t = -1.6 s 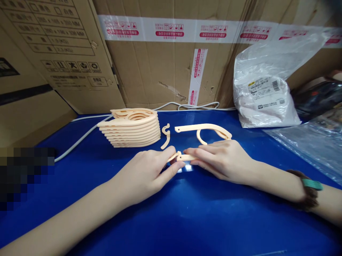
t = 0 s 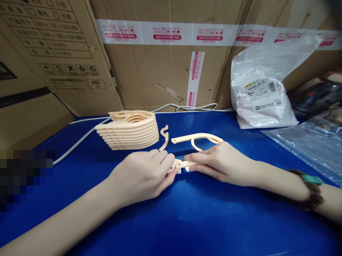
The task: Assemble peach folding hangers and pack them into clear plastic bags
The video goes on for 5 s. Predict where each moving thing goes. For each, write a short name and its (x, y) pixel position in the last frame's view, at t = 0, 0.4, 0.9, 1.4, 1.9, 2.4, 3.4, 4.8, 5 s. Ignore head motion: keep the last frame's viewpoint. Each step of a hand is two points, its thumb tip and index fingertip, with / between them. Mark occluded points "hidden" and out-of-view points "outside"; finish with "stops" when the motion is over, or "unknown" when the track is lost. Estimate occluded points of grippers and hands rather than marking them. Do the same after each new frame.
peach folding hanger: (204, 145) (203, 145) (203, 146) (204, 145) (202, 145) (202, 145) (196, 151) (204, 155) (206, 155)
small peach hanger hook: (174, 166) (172, 166) (171, 168) (170, 169) (170, 170) (169, 166) (168, 166) (158, 160) (167, 155)
left hand: (177, 166)/(165, 171) (176, 166)/(164, 171) (174, 169)/(162, 173) (175, 165)/(162, 172) (175, 168)/(162, 175) (175, 163)/(163, 171) (169, 165)/(163, 170) (167, 185)/(169, 187) (169, 182)/(174, 186)
right hand: (192, 168)/(184, 164) (190, 170)/(183, 165) (190, 170)/(183, 165) (191, 169)/(184, 165) (191, 169)/(182, 165) (189, 167)/(187, 165) (197, 151)/(198, 147) (206, 151)/(196, 139) (204, 152)/(197, 140)

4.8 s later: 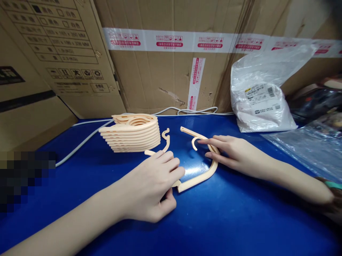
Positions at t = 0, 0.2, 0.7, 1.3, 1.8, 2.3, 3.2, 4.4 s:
peach folding hanger: (206, 158) (207, 158) (207, 156) (209, 155) (206, 158) (204, 159) (183, 180) (175, 173)
small peach hanger hook: (160, 163) (170, 158) (188, 164) (191, 165) (194, 170) (188, 169) (178, 167) (181, 160)
small peach hanger hook: (167, 139) (167, 139) (167, 139) (167, 139) (167, 139) (167, 139) (167, 139) (184, 138)
left hand: (169, 188)/(171, 190) (171, 185)/(176, 188) (173, 171)/(184, 175) (184, 186)/(183, 183) (180, 181)/(186, 183) (176, 181)/(187, 183) (182, 173)/(180, 164) (172, 160)/(172, 164)
right hand: (207, 154)/(197, 143) (206, 156)/(198, 143) (204, 157)/(200, 143) (204, 161)/(199, 143) (205, 159)/(199, 152) (206, 154)/(198, 149) (204, 204)/(194, 202) (201, 149)/(195, 146)

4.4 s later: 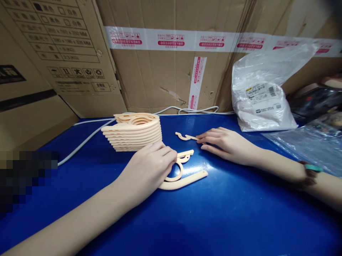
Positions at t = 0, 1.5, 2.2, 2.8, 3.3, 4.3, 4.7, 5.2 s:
peach folding hanger: (177, 172) (179, 166) (179, 160) stops
small peach hanger hook: (186, 137) (208, 146) (205, 150) (207, 155) (207, 156) (206, 165) (205, 165) (208, 167)
left hand: (175, 159)/(175, 163) (189, 183)/(190, 169) (188, 170)/(187, 170) (186, 166)/(186, 166) (187, 167)/(187, 168) (188, 171)/(191, 170) (189, 173)/(190, 173) (189, 172)/(190, 176)
right hand: (203, 148)/(197, 145) (211, 154)/(213, 154) (209, 155)/(197, 154) (210, 159)/(204, 164) (210, 160)/(208, 167) (206, 169)/(202, 164) (207, 170)/(203, 165) (208, 171)/(216, 174)

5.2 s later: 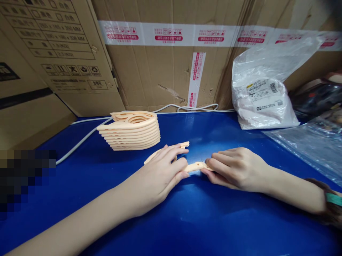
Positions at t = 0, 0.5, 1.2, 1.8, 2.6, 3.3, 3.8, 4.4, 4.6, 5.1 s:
peach folding hanger: (176, 159) (177, 160) (177, 160) (177, 161) (178, 161) (181, 174) (176, 181) (176, 174) (177, 179) (177, 184)
small peach hanger hook: (205, 166) (206, 169) (208, 172) (208, 174) (210, 175) (222, 186) (223, 197) (202, 166) (197, 177) (192, 195)
left hand: (186, 171)/(187, 175) (187, 174)/(186, 179) (187, 177)/(188, 181) (188, 178)/(188, 180) (190, 180)/(192, 181) (195, 194)/(182, 183) (178, 163)/(191, 160) (177, 158)/(184, 149) (178, 159)/(183, 148) (178, 162)/(183, 151)
right hand: (205, 170)/(214, 173) (204, 171)/(216, 172) (206, 175)/(214, 172) (202, 178)/(217, 176) (205, 179)/(218, 175) (211, 194)/(224, 184) (218, 201)/(216, 191) (210, 163)/(207, 153) (211, 194)/(200, 164) (212, 241)/(189, 199)

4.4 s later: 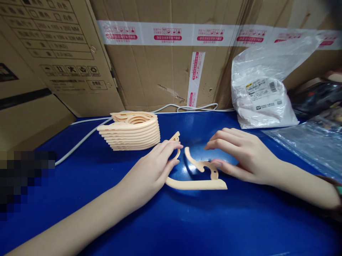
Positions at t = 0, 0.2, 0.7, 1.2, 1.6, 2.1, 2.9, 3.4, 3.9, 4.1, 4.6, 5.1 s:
peach folding hanger: (176, 174) (177, 179) (177, 183) (179, 177) (183, 172) (184, 170) (193, 173) (196, 178) (197, 180) (192, 177) (127, 108) (127, 115)
small peach hanger hook: hidden hidden hidden (180, 148) (184, 150) (185, 150) (184, 153) (181, 182) (183, 185) (179, 182) (112, 116) hidden
small peach hanger hook: (202, 166) (197, 177) (192, 195) (192, 183) (192, 175) (192, 167) (200, 169) (184, 165) (188, 169) (195, 164) (121, 104) hidden
left hand: (177, 158)/(184, 149) (178, 158)/(183, 148) (178, 162)/(183, 150) (179, 167)/(186, 157) (181, 165)/(189, 159) (169, 166)/(189, 162) (176, 165)/(192, 162) (193, 198)/(190, 155) (198, 205)/(194, 158) (185, 194)/(191, 154) (122, 122)/(125, 82) (120, 122)/(127, 96)
right hand: (210, 162)/(207, 153) (211, 194)/(200, 164) (212, 240)/(189, 199) (210, 195)/(192, 193) (208, 178)/(194, 179) (206, 162)/(201, 164) (203, 168)/(199, 160) (213, 227)/(189, 174) (210, 168)/(202, 160) (212, 157)/(205, 153) (206, 164)/(196, 162) (205, 164)/(196, 161)

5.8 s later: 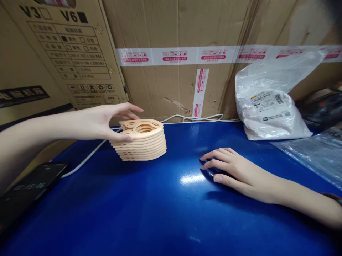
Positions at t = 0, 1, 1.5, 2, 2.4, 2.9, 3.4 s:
left hand: (136, 135)/(141, 112) (135, 136)/(140, 112) (134, 135)/(139, 111) (152, 194)/(151, 146) (182, 216)/(189, 178) (215, 192)/(215, 174) (203, 188)/(204, 176)
right hand: (212, 179)/(202, 174) (212, 179)/(203, 174) (212, 179)/(203, 174) (212, 182)/(203, 174) (239, 153)/(233, 143) (271, 138)/(292, 144) unknown

